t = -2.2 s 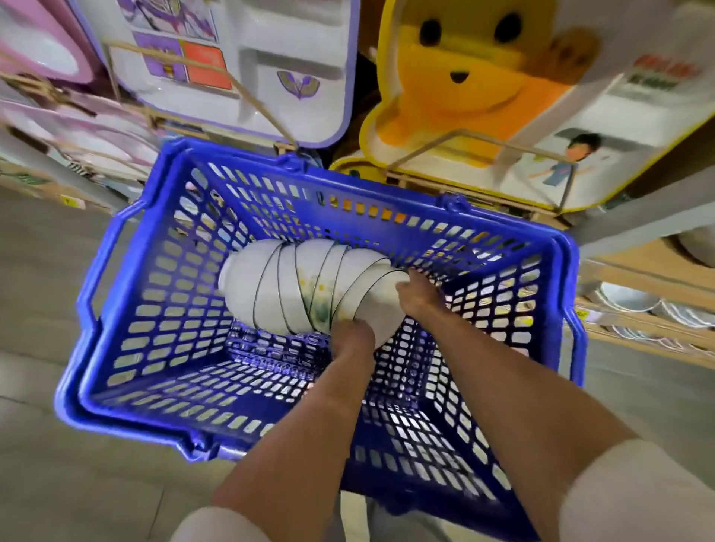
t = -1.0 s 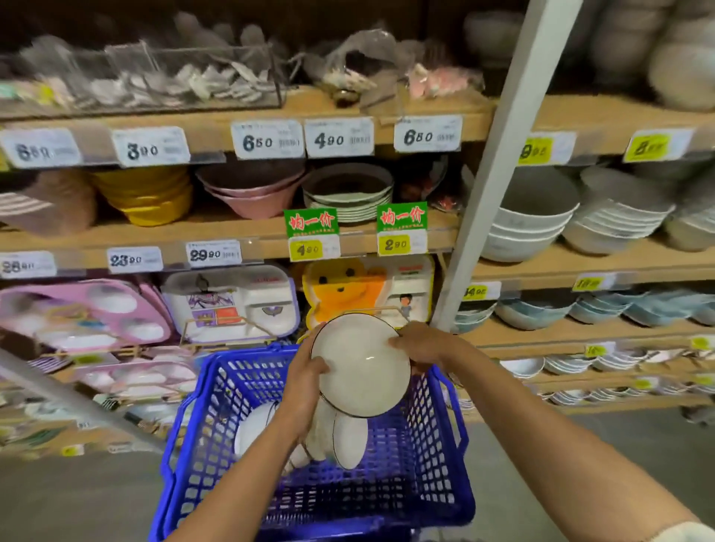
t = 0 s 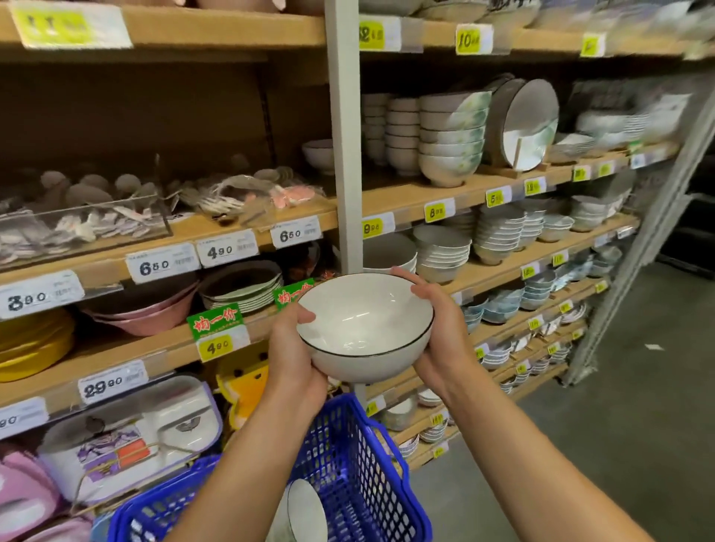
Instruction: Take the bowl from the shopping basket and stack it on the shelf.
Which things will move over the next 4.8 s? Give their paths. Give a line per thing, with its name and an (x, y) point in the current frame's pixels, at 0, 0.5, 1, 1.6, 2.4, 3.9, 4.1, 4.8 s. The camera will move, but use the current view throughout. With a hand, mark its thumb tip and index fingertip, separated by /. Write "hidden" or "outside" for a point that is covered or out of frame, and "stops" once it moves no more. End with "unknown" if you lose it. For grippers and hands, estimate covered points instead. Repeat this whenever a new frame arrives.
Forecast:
white floral ceramic bowl: (364, 326) (464, 272) (448, 229) (389, 195) (360, 198) (325, 130) (322, 129) (318, 150)
left hand: (314, 318)/(331, 295) (455, 249)/(467, 233) (449, 196)/(459, 186) (384, 162)/(380, 156) (375, 161)/(347, 164) (325, 109)/(318, 109) (324, 112)/(316, 111) (315, 131)/(301, 126)
right hand: (410, 292)/(389, 272) (537, 232)/(517, 213) (510, 188)/(493, 175) (431, 162)/(432, 146) (414, 148)/(400, 153) (367, 109)/(362, 111) (363, 109)/(362, 109) (357, 133)/(353, 129)

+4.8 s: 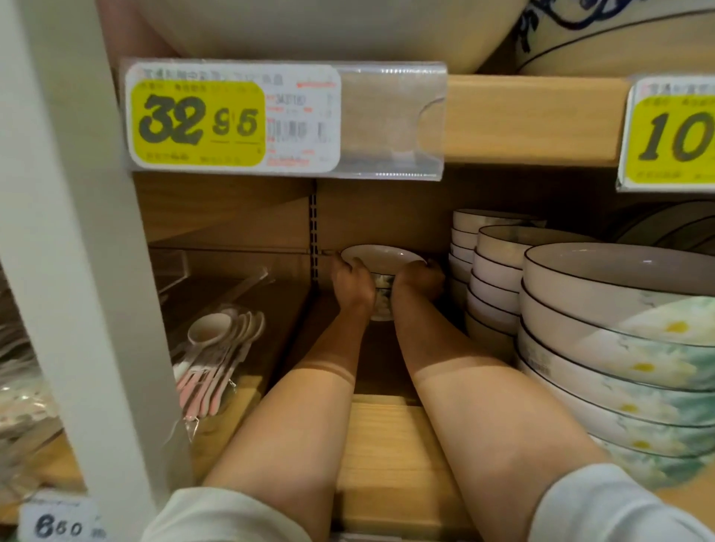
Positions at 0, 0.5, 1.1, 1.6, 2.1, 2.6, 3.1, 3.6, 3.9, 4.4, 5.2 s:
left hand: (349, 258)/(339, 246) (353, 261)/(339, 258) (329, 251)/(348, 256) (359, 356)/(394, 340) unknown
right hand: (429, 268)/(429, 258) (422, 265)/(421, 264) (430, 257)/(421, 262) (479, 337)/(437, 329) outside unknown

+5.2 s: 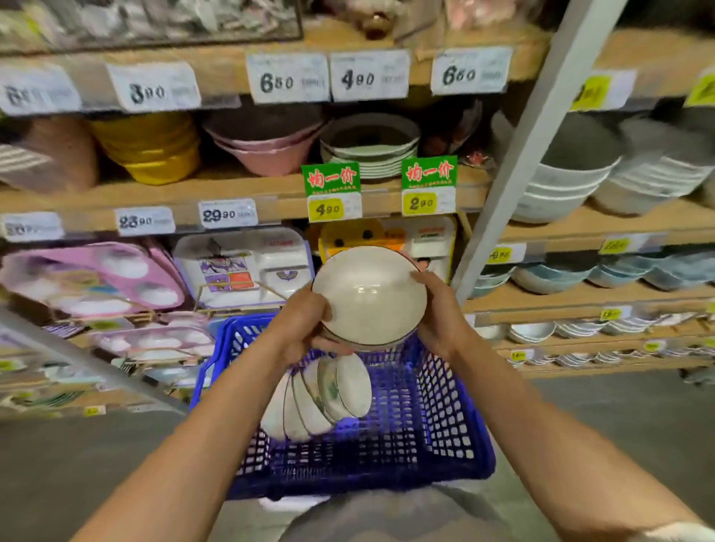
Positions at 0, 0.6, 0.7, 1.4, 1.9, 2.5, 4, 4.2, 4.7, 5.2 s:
white floral ceramic bowl: (370, 298) (500, 264) (545, 259) outside outside (642, 15) outside outside outside outside
left hand: (325, 315)/(344, 285) (458, 203)/(513, 196) (516, 189)/(587, 190) outside outside outside outside outside outside outside
right hand: (408, 274)/(394, 258) (600, 251)/(561, 230) (679, 238)/(625, 222) outside outside outside outside outside outside outside

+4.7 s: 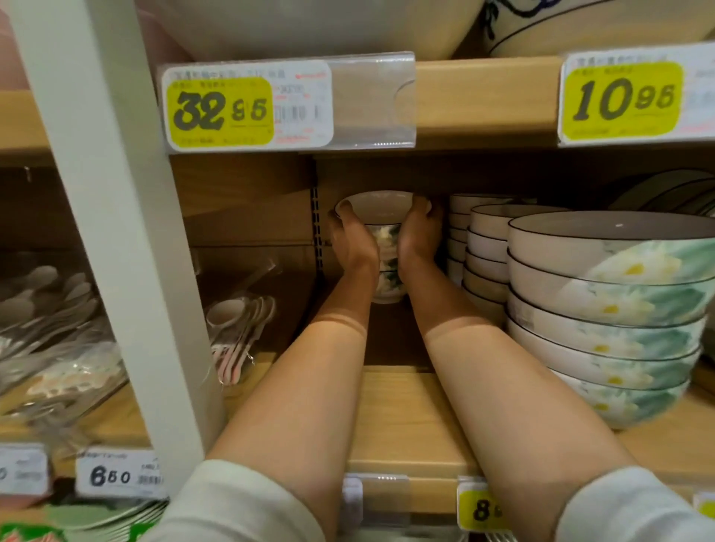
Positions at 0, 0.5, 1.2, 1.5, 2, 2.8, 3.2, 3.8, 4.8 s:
white floral ceramic bowl: (383, 224) (382, 240) stops
left hand: (343, 204)/(346, 199) (347, 225)/(348, 227) (351, 240)/(359, 243) (351, 236)/(365, 236) (337, 293)/(382, 288) unknown
right hand: (420, 196)/(426, 195) (419, 218)/(422, 221) (422, 225)/(419, 230) (412, 231)/(398, 242) (443, 274)/(412, 279) outside outside outside outside

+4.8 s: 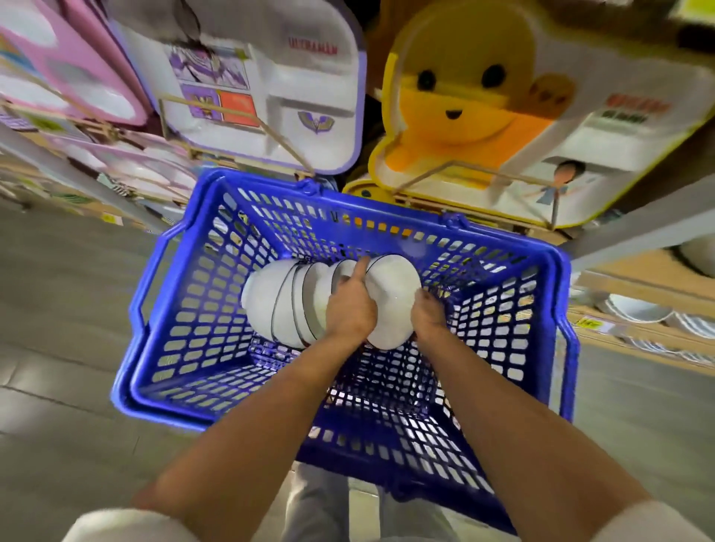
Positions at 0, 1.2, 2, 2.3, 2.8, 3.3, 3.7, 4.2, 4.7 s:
white floral ceramic bowl: (390, 300) (492, 164) hidden hidden hidden hidden hidden hidden hidden

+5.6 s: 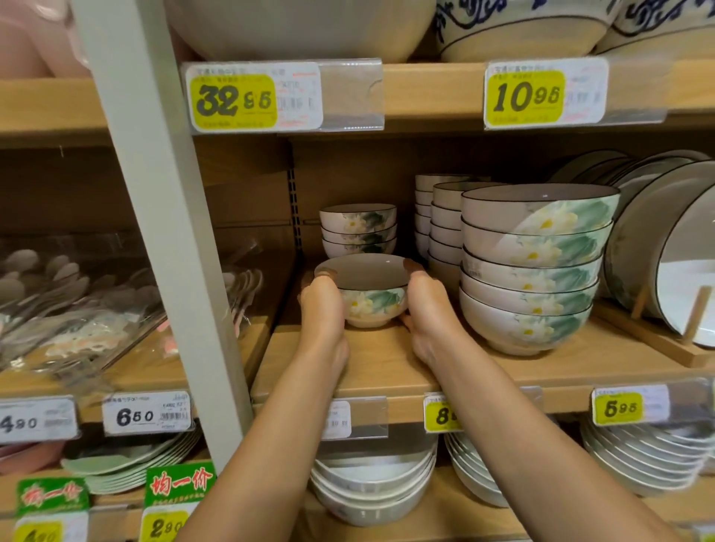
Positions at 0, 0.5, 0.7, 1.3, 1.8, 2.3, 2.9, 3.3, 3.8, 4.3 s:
left hand: (329, 276)/(327, 277) (326, 256)/(331, 259) (322, 259)/(326, 260) (341, 250)/(353, 244) outside unknown
right hand: (405, 266)/(401, 278) (398, 251)/(399, 261) (399, 253)/(403, 258) (421, 263)/(427, 261) (517, 491)/(476, 475) outside outside outside outside outside

